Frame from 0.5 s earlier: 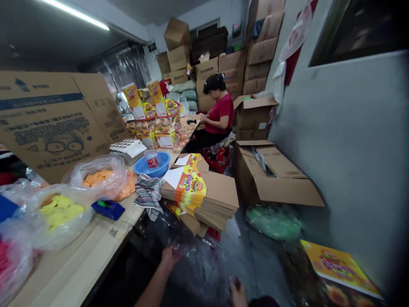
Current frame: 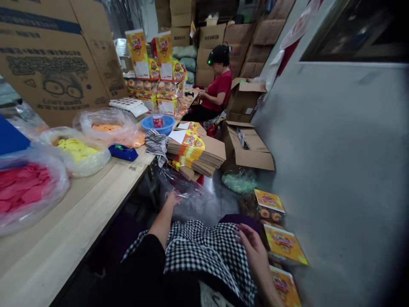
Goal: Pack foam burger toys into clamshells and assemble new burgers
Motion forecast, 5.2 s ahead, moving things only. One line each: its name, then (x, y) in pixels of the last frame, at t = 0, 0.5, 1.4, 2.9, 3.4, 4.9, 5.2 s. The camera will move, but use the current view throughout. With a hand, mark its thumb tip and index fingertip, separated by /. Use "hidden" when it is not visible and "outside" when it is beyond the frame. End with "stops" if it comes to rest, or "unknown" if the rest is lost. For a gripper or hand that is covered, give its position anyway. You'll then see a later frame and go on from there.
yellow printed folding carton: (195, 145) (195, 145) (195, 145) hidden (205, 140) (11, 273) (61, 263)
large empty clear plastic bag: (188, 192) (180, 195) stops
right hand: (240, 234)/(241, 227) (238, 258)/(238, 247) (203, 247)/(199, 238) unknown

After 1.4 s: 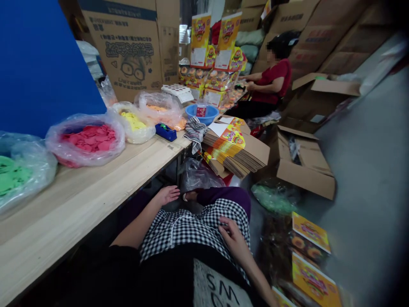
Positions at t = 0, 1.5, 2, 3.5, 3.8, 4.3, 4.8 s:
yellow printed folding carton: (235, 142) hidden (247, 135) (91, 186) (114, 194) (118, 184) (133, 191)

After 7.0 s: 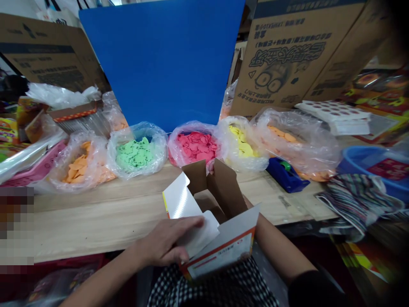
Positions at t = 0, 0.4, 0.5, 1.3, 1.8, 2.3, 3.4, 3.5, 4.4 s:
yellow printed folding carton: (211, 223) (211, 225) (211, 224) (206, 227) (206, 229) (208, 231) (204, 230) (204, 231) (187, 264)
left hand: (191, 265)/(201, 225) (204, 241)/(210, 236) (203, 236)/(208, 232) (183, 203)/(188, 196) (200, 201)/(204, 201) (200, 202)/(205, 200) (201, 208)/(207, 206) (201, 209)/(206, 208) (112, 230)/(131, 195)

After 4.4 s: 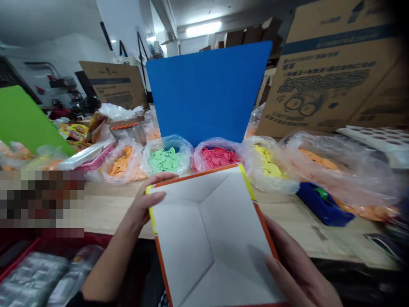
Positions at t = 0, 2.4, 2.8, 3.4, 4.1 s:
yellow printed folding carton: (211, 239) hidden (194, 195) stops
clear plastic insert tray: hidden outside (115, 230) (196, 186) (202, 186)
left hand: (165, 197)/(174, 181) outside (62, 250)/(59, 257) (130, 203)/(139, 187) (180, 194)/(168, 177)

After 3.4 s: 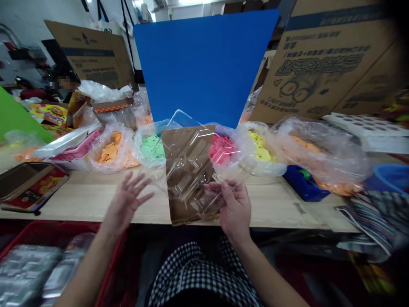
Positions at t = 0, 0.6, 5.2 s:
left hand: (124, 189)/(133, 172) (177, 179)/(164, 161) unknown
right hand: (223, 185)/(226, 185) (227, 192)/(237, 167) (220, 211)/(214, 202)

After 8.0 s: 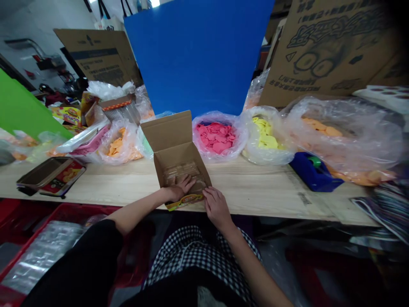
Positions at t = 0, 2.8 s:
right hand: (207, 200)/(202, 192) (229, 201)/(225, 201)

